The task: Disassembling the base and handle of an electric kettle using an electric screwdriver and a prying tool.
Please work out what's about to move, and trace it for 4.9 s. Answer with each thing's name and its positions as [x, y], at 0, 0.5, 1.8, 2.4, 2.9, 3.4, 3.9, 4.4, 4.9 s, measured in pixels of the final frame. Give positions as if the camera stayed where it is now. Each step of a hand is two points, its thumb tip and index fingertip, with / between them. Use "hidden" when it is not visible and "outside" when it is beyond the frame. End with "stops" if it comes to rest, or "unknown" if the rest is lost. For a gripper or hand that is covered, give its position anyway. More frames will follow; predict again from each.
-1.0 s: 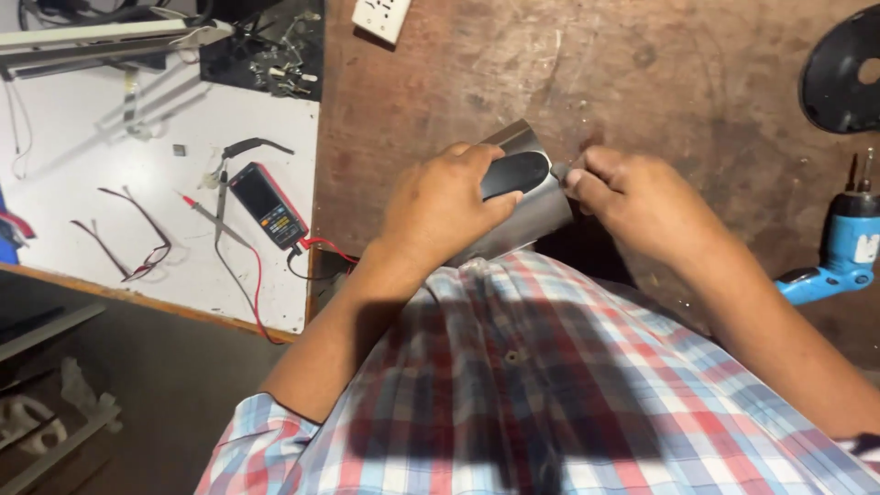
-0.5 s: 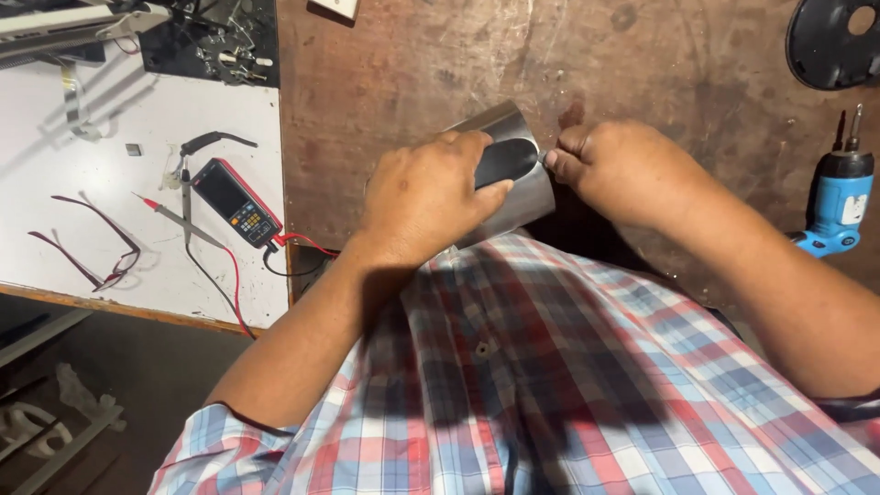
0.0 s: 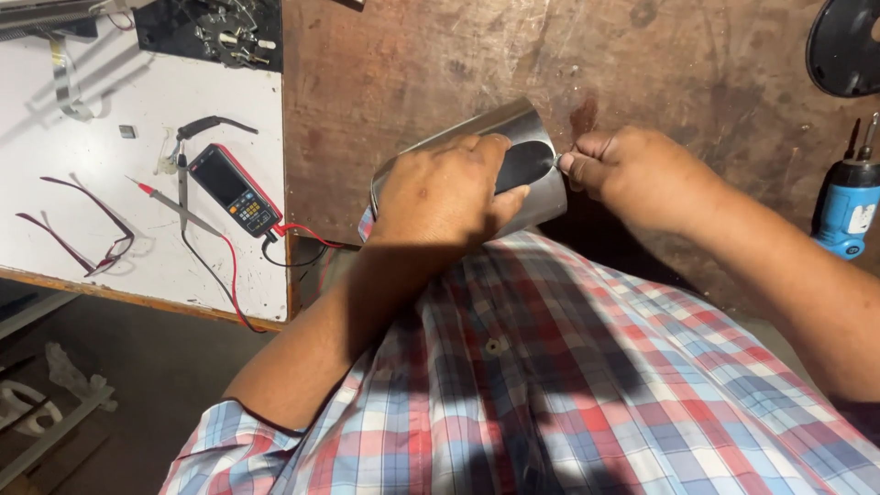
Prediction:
steel electric kettle with black handle: [476, 173] [465, 176] [473, 196] [473, 199] [471, 195] [464, 186] [471, 191] [482, 190] [476, 179]
flat metal prying tool: [558, 161] [562, 173] [540, 173] [549, 165] [540, 164] [528, 175] [540, 171] [585, 185] [547, 231]
left hand: [524, 196]/[500, 153] [527, 209]/[498, 183] [522, 160]/[490, 147] [528, 155]/[490, 152] [523, 155]/[492, 143] [491, 157]/[490, 144] [504, 161]/[495, 144] [540, 195]/[519, 162] [485, 246]/[484, 235]
right hand: [567, 165]/[580, 184] [566, 178]/[590, 189] [552, 175]/[566, 218] [554, 163]/[559, 190] [547, 168]/[558, 203] [535, 192]/[547, 192] [547, 218]/[557, 202] [586, 204]/[586, 217] [557, 240]/[569, 254]

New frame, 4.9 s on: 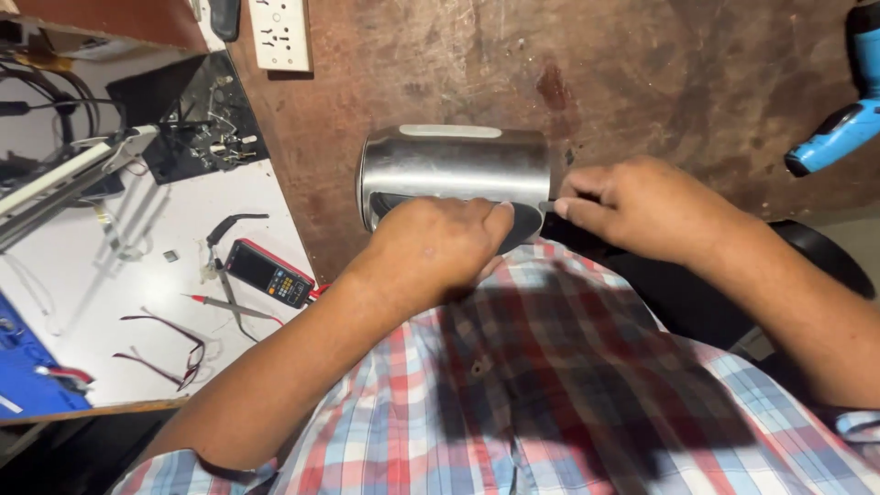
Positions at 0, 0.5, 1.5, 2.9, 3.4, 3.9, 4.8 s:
steel electric kettle with black handle: [457, 183] [457, 179] [446, 176] [437, 178] [421, 187] stops
flat metal prying tool: [549, 206] hidden hidden [487, 119] [441, 114] [452, 108] [474, 89]
left hand: [489, 243]/[484, 233] [505, 243]/[496, 225] [492, 225]/[487, 237] [403, 131]/[391, 92] [406, 134]/[390, 101] [409, 132]/[398, 130] [414, 131]/[396, 128]
right hand: [561, 211]/[580, 220] [556, 218]/[578, 226] [551, 223]/[588, 224] [503, 126]/[506, 120] [459, 123]/[454, 110] [471, 120]/[470, 105] [486, 108]/[500, 92]

